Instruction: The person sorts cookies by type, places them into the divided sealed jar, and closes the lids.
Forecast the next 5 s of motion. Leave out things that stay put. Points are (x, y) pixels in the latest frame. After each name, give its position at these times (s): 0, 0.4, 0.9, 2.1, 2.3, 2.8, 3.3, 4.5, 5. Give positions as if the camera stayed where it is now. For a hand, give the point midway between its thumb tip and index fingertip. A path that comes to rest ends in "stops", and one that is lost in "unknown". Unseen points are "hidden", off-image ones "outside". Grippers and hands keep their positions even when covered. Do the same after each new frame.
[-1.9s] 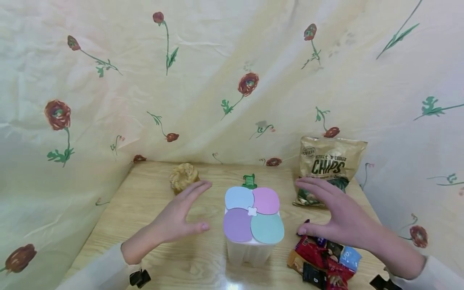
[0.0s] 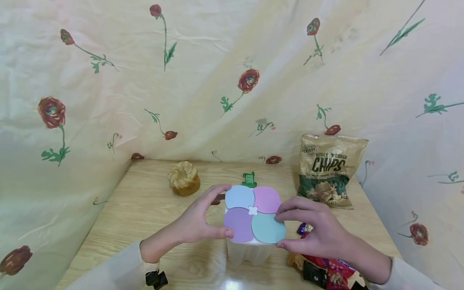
mint green flip lid of the divided jar: (269, 229) (269, 226) (269, 220) (265, 211) stops
purple cookie packet: (305, 230) (305, 230) (305, 230) (305, 230) (305, 230) (305, 230) (305, 230) (314, 233) (316, 230)
left hand: (240, 207) (240, 208) (244, 209) (264, 225) (264, 224) (264, 224) (263, 223) stops
right hand: (284, 234) (286, 230) (290, 221) (285, 207) (287, 206) (306, 200) (313, 210) (316, 223) (317, 220)

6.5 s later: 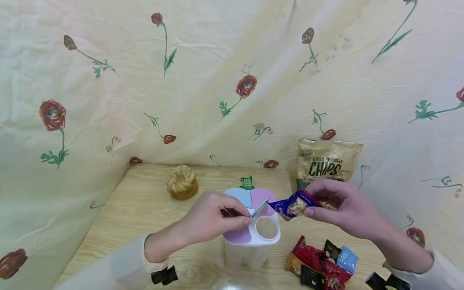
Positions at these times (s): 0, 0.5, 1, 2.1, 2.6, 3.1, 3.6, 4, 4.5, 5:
purple cookie packet: (294, 205) (282, 218) (269, 221) (264, 226) (264, 226) (262, 227) (261, 228) (261, 228) stops
right hand: (313, 205) (301, 218) (286, 222) (268, 228) (278, 227) (274, 228) (272, 228) (273, 229) (270, 231) (272, 233)

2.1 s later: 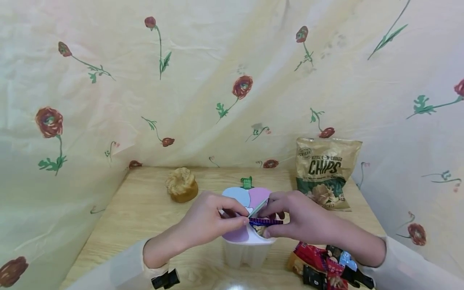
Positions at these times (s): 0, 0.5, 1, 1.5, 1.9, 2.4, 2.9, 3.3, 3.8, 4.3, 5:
right hand: (266, 228) (277, 227) (273, 229) (271, 228) (271, 229) (268, 232) (270, 234) (288, 222) (312, 225) (316, 234) (312, 239)

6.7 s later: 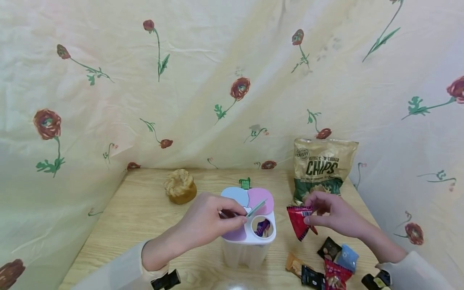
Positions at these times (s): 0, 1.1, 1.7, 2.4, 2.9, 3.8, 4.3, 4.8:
red cookie packet: (300, 221) (280, 208) (268, 217) (262, 225) stops
right hand: (312, 214) (301, 209) (281, 220) (270, 228) (269, 228) (274, 223) (302, 227) (321, 242)

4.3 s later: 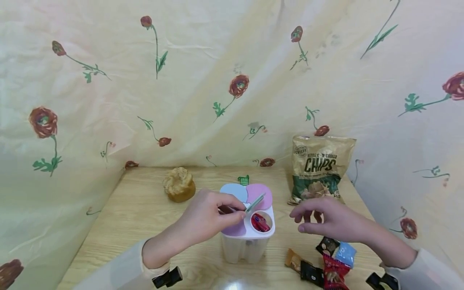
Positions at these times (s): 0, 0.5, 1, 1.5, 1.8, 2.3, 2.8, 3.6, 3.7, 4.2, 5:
crimson cookie packet with white lettering: (335, 272) (335, 272) (335, 272) (335, 272) (334, 271) (335, 270) (334, 263) (314, 215) (312, 212) (295, 207) (266, 209)
right hand: (302, 223) (320, 238) (337, 251) (343, 261) (341, 264) (341, 263) (339, 254) (319, 209) (317, 206) (303, 201) (287, 207)

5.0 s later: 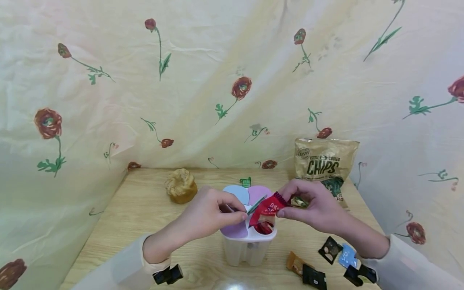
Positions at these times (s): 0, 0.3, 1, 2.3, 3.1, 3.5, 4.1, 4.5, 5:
crimson cookie packet with white lettering: (268, 212) (267, 213) (266, 219) (264, 220) stops
right hand: (289, 210) (283, 211) (278, 214) (279, 218) (272, 221) (269, 222) (268, 225) stops

